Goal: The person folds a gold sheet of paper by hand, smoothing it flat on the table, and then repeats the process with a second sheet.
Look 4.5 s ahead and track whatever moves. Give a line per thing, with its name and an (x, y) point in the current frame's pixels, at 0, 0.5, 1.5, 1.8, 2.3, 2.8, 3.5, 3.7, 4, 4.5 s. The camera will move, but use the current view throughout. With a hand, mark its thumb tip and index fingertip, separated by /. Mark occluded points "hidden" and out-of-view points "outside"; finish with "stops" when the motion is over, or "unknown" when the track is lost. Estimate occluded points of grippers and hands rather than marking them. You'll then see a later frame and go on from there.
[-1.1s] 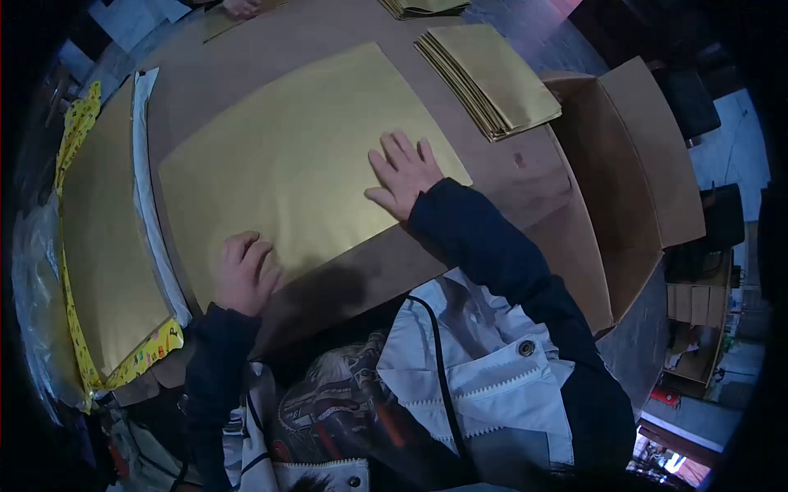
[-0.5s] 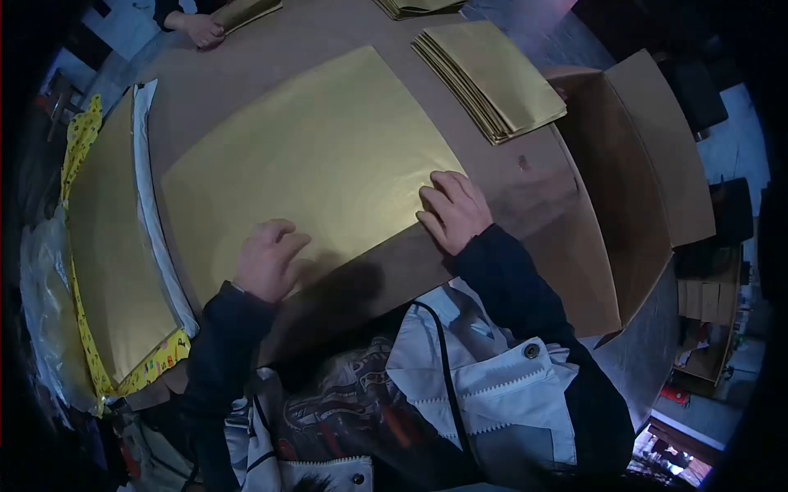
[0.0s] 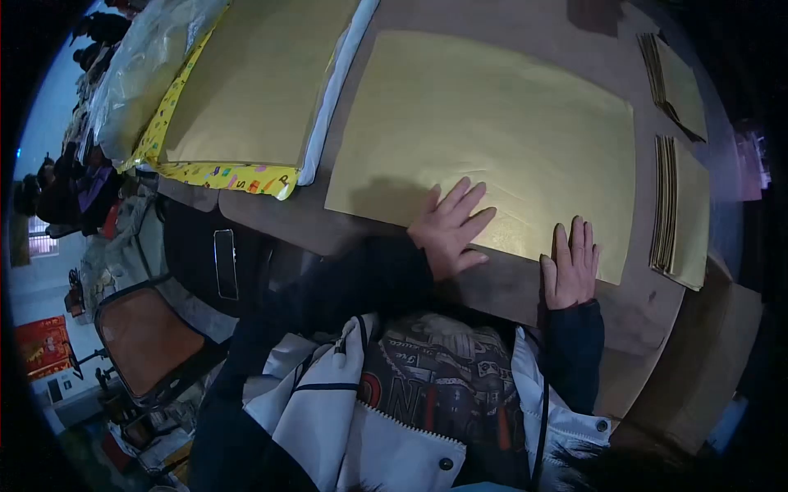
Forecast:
large gold paper sheet: (490, 145) (490, 145) (490, 145) (490, 145) (490, 145) (490, 145) (498, 146) (514, 137) (563, 157) (587, 41)
left hand: (479, 259)/(493, 211) (391, 241)/(398, 197) (384, 247)/(395, 204) (387, 247)/(396, 204) (385, 249)/(396, 205) (387, 248)/(397, 203) (386, 248)/(396, 203) (385, 228)/(399, 190) (633, 73)/(655, 39) unknown
right hand: (549, 259)/(562, 228) (399, 157)/(400, 122) (609, 107)/(627, 99) (451, 67)/(469, 42) (581, 78)/(595, 67) (626, 100)/(631, 95) (623, 97)/(627, 100) (640, 81)/(640, 86) (672, 87)/(674, 82) (711, 146)/(708, 139)

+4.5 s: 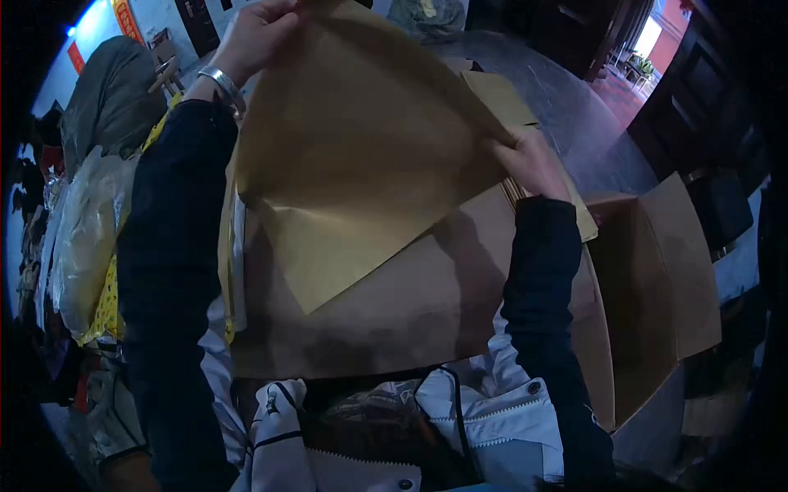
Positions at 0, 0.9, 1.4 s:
large gold paper sheet: (357, 154) (383, 297) (398, 306)
left hand: (298, 14)/(305, 10) (287, 383)/(287, 385) (306, 372)/(307, 363)
right hand: (486, 143)/(488, 138) (494, 357)/(490, 350) (515, 344)/(509, 335)

